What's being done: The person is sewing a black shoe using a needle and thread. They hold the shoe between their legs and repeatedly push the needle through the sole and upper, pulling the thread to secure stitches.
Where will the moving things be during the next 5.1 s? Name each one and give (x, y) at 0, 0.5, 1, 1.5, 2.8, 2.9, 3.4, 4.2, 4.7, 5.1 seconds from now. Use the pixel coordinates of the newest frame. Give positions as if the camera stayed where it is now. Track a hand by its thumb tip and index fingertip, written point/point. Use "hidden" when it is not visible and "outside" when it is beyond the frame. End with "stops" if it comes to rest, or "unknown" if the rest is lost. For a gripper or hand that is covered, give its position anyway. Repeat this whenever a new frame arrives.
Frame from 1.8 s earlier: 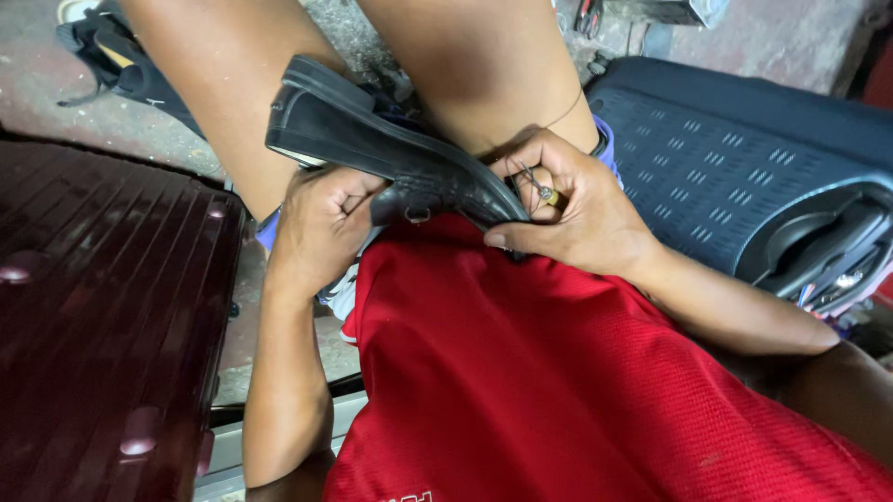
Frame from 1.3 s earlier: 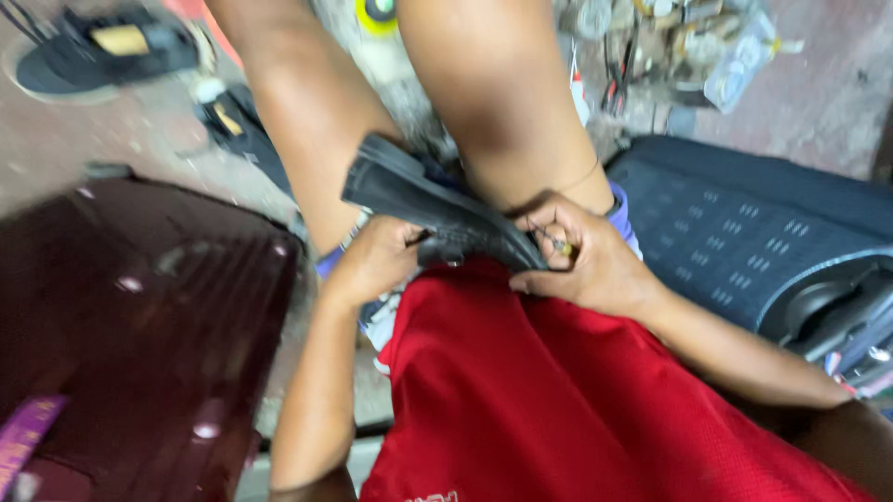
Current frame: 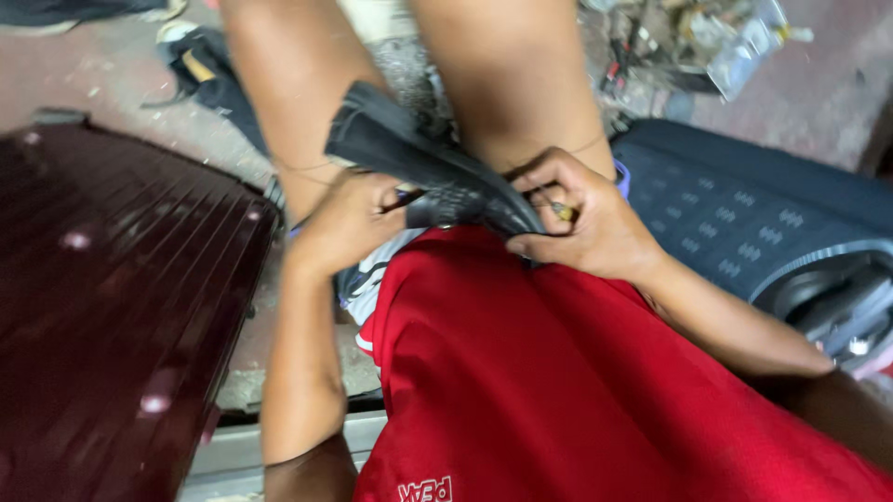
black leather shoe: (430, 167) (420, 165) (421, 167) (422, 162) (406, 170) (402, 167) (417, 152) (374, 180) (380, 175) (394, 165)
yellow-handled stitching awl: (560, 211) (550, 203) (579, 194) (611, 183) (531, 202) (532, 195) (538, 159) (471, 258) (472, 242) (486, 209)
black thread: (586, 145) (586, 133) (589, 115) (534, 101) (574, 131) stops
left hand: (418, 205)/(415, 192) (400, 196)/(399, 198) (409, 189)/(383, 202) (404, 176)/(377, 203) (417, 212)/(392, 224) (416, 207)/(390, 224) (463, 186)/(455, 188) (397, 248)/(391, 205) (404, 237)/(397, 200) (441, 233)/(430, 204)
right hand: (516, 245)/(518, 194) (505, 241)/(511, 190) (573, 255)/(556, 142) (579, 197)/(576, 193) (489, 206)/(522, 221) (487, 206)/(517, 221) (538, 164)/(521, 196) (510, 262)/(481, 247) (524, 246)/(486, 235) (536, 225)/(498, 202)

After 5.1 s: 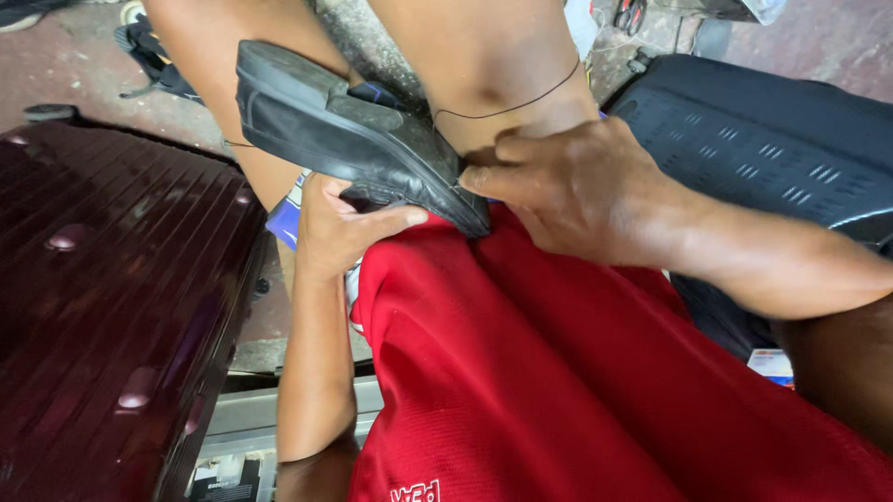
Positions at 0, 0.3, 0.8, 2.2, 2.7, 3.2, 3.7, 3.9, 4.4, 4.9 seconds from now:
black leather shoe: (363, 139) (358, 133) (358, 119) (428, 134) (437, 141) (451, 149) (449, 141) (439, 137) (429, 136) (431, 135)
yellow-handled stitching awl: (459, 185) (457, 175) hidden (574, 147) hidden hidden hidden hidden hidden hidden
black thread: (523, 105) (523, 105) (523, 105) (476, 129) (517, 121) (524, 117) (531, 114) (535, 101) stops
left hand: (419, 212)/(404, 181) (436, 198)/(413, 171) (435, 191)/(420, 169) (341, 141)/(365, 142) (447, 170)/(459, 154) (457, 172)/(467, 159) (468, 167)/(477, 146) (461, 169)/(476, 149) (439, 179)/(459, 158) (427, 174)/(438, 162)
right hand: (517, 200)/(470, 177) (513, 188)/(470, 167) (477, 165)/(481, 160) (557, 162)/(520, 153) (554, 177)/(528, 163) (559, 189)/(521, 155) (555, 191)/(523, 155) (550, 190)/(526, 171) (539, 178)/(528, 156) (542, 159)/(586, 121)

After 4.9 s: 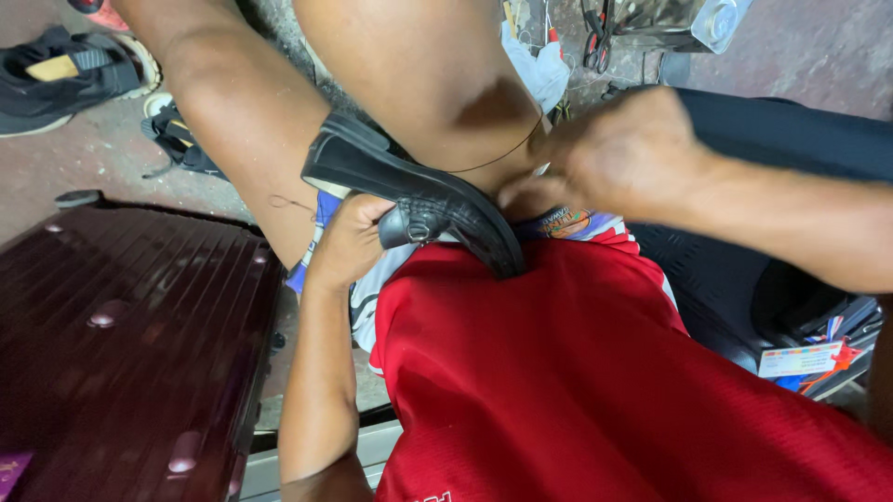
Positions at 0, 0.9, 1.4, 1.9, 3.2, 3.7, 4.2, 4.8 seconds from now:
black leather shoe: (421, 190) (392, 186) (392, 186) (392, 186) (392, 186) (381, 205) (330, 225) (334, 226)
yellow-handled stitching awl: hidden hidden (505, 234) (480, 230) (548, 179) (517, 213) (501, 220) (490, 216)
black thread: (505, 153) (520, 144) (548, 127) (548, 147) (496, 170) (533, 129) (541, 132) (550, 135)
left hand: (422, 221)/(431, 209) (483, 195)/(479, 191) (382, 240)/(379, 193) (498, 274)/(463, 165) (352, 209)/(361, 201) (406, 230)/(412, 225) (303, 251)/(318, 259) (254, 255)/(249, 296)
right hand: (522, 199)/(557, 160) (537, 222)/(552, 185) (503, 262)/(499, 250) (478, 252)/(486, 230) (545, 212)/(502, 151) (484, 267)/(444, 167) (472, 273)/(423, 194) (460, 266)/(423, 202)

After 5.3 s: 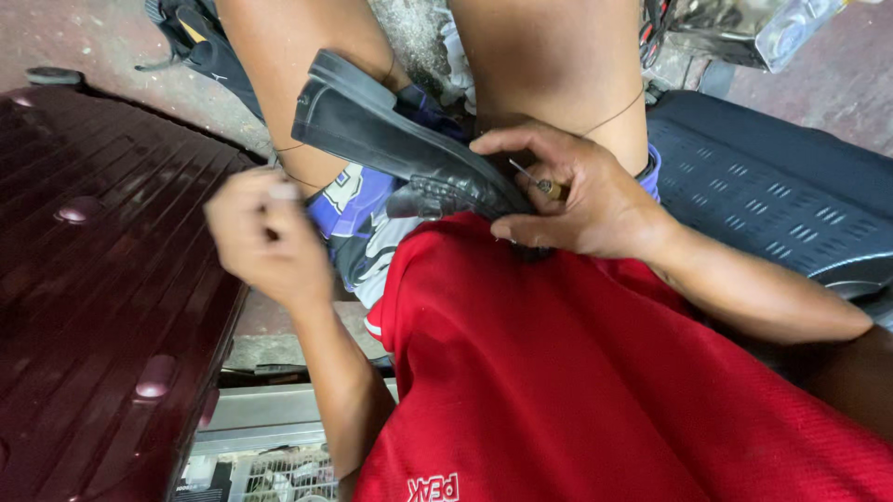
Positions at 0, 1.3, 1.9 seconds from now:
yellow-handled stitching awl: (547, 187) (562, 200) (551, 187)
black thread: (614, 116) (620, 132) (633, 117)
left hand: (292, 192)/(281, 183) (403, 187)/(403, 189) (399, 191)/(393, 182)
right hand: (503, 234)/(478, 152) (531, 251)/(519, 130) (550, 212)/(556, 186)

